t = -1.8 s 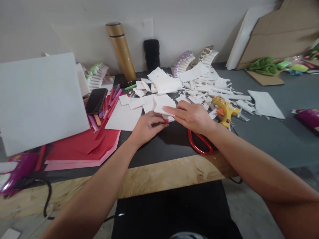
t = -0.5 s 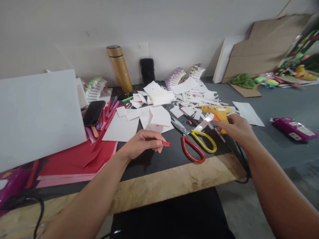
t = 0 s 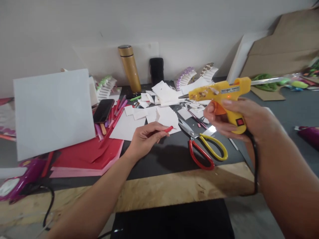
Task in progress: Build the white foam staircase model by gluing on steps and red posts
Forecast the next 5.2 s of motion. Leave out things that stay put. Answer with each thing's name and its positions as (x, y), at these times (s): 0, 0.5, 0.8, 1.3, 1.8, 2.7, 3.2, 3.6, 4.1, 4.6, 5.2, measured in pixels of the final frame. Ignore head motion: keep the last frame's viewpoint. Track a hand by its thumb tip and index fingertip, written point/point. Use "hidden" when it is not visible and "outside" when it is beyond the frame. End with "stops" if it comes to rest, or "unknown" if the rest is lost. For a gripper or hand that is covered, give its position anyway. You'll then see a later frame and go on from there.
yellow hot glue gun: (224, 94) (206, 117) (204, 118) (202, 119) (202, 119) (203, 119) (202, 119) (222, 101) (248, 125) (232, 127) (234, 127)
left hand: (167, 134)/(169, 134) (165, 134)/(167, 134) (165, 134)/(167, 135) (166, 135)/(166, 134) (166, 135)/(166, 135) (166, 135)/(167, 135) (166, 134)/(168, 134) (169, 136)/(170, 137) (171, 140)/(172, 140) (169, 139)/(170, 141) (167, 141)/(166, 142)
right hand: (220, 103)/(212, 115) (202, 123)/(201, 135) (199, 124)/(200, 137) (198, 126)/(199, 138) (197, 125)/(199, 137) (197, 125)/(201, 139) (197, 125)/(200, 138) (232, 92)/(220, 110) (253, 114)/(243, 127) (234, 131)/(248, 141) (170, 138)/(169, 142)

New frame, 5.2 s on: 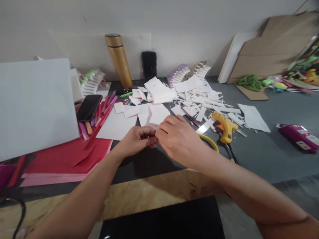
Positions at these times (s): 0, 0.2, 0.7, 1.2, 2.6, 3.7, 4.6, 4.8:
red paper post: (159, 134) (158, 133) (155, 132) (150, 129) (148, 123) (154, 128) stops
left hand: (159, 140)/(158, 142) (160, 141)/(159, 142) (158, 136)/(158, 132) (151, 130)/(150, 128) (149, 125)/(144, 122) (155, 127)/(155, 126) stops
right hand: (161, 137)/(161, 141) (164, 138)/(162, 141) (164, 133)/(166, 137) (168, 124)/(160, 118) (168, 123)/(159, 118) (168, 123)/(159, 118) (168, 123)/(155, 118) (167, 123)/(156, 118)

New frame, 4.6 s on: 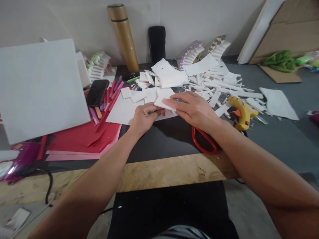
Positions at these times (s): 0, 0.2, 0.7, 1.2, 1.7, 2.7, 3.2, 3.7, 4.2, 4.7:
red paper post: (164, 113) (164, 113) (164, 113) (164, 113) (164, 113) (178, 91) (168, 109) (166, 115) stops
white foam staircase model: (163, 102) (163, 102) (163, 102) (163, 102) (163, 102) (173, 90) (165, 102) (167, 104) stops
left hand: (163, 111)/(166, 112) (163, 111)/(166, 112) (162, 111)/(166, 112) (163, 112)/(165, 112) (161, 112)/(165, 114) (168, 114)/(152, 84) (154, 106)/(158, 104) (161, 115)/(166, 113) (165, 115)/(168, 117) (167, 113)/(167, 118)
right hand: (177, 107)/(164, 102) (177, 107)/(164, 102) (176, 108)/(165, 101) (174, 108)/(161, 104) (174, 108)/(161, 104) (189, 90)/(185, 79) (181, 102)/(170, 96) (180, 111)/(165, 102) (180, 111)/(165, 106) (179, 111)/(165, 107)

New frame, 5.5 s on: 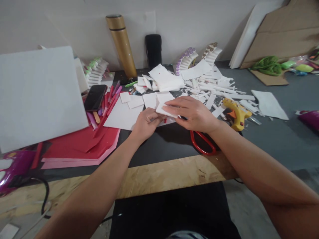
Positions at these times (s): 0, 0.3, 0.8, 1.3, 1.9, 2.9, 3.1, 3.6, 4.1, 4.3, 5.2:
red paper post: (165, 119) (165, 119) (165, 118) (166, 120) (166, 118) (174, 102) (172, 95) (175, 99) (170, 88) (165, 82) hidden
white foam staircase model: (165, 108) (165, 108) (165, 108) (165, 108) (166, 107) (168, 101) (169, 97) (166, 99) (156, 91) (148, 86) (161, 138)
left hand: (164, 117)/(167, 121) (154, 118)/(161, 115) (163, 117)/(166, 116) (163, 117)/(168, 119) (152, 117)/(158, 113) (149, 110)/(155, 103) (152, 108)/(156, 102) (148, 108)/(155, 103) (142, 105)/(152, 98) (146, 104)/(154, 98) (125, 97)/(125, 94)
right hand: (176, 115)/(163, 111) (176, 116)/(163, 102) (176, 116)/(162, 109) (175, 117)/(160, 112) (183, 114)/(170, 97) (186, 98)/(179, 87) (190, 98)/(183, 84) (191, 91)/(188, 82) (176, 114)/(173, 123) (175, 103)/(175, 112) (173, 115)/(169, 116)

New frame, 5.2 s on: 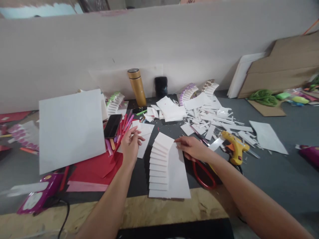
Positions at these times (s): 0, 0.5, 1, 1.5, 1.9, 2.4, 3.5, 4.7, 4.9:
white foam staircase model: (166, 167) (166, 164) (164, 159) (163, 147) stops
left hand: (139, 131)/(138, 127) (143, 132)/(143, 128) (143, 133)/(144, 128) (147, 135)/(148, 130) (148, 135)/(149, 130) (149, 136)/(149, 130) (150, 136)/(150, 130) (155, 139)/(156, 131) (158, 140)/(158, 132)
right hand: (177, 147)/(174, 146) (181, 178)/(180, 156) (174, 185)/(176, 159) (172, 165)/(170, 153) (169, 170)/(163, 166) (166, 165)/(161, 155) (166, 161)/(165, 145) (167, 160)/(168, 143) (167, 161)/(168, 144)

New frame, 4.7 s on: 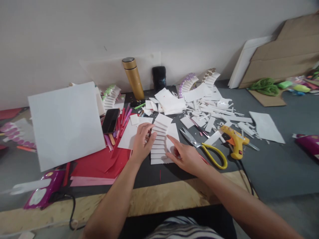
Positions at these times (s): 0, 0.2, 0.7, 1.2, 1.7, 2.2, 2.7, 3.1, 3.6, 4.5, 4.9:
red and yellow handled scissors: (202, 149) (202, 149) (202, 149) (202, 149) (202, 149) (199, 149) (200, 152) (201, 152) (206, 160) (156, 170) (199, 164)
left hand: (155, 133)/(156, 126) (157, 134)/(158, 126) (149, 130)/(149, 119) (147, 130)/(152, 125) (137, 126)/(143, 122) unknown
right hand: (168, 154)/(168, 137) (168, 154)/(168, 138) (169, 152)/(169, 140) (170, 151)/(169, 133) (187, 152)/(184, 144) (204, 159)/(202, 149) (205, 158)/(205, 149) (206, 161)/(203, 148) (213, 166)/(207, 148) (193, 200)/(188, 210) (201, 177)/(203, 155)

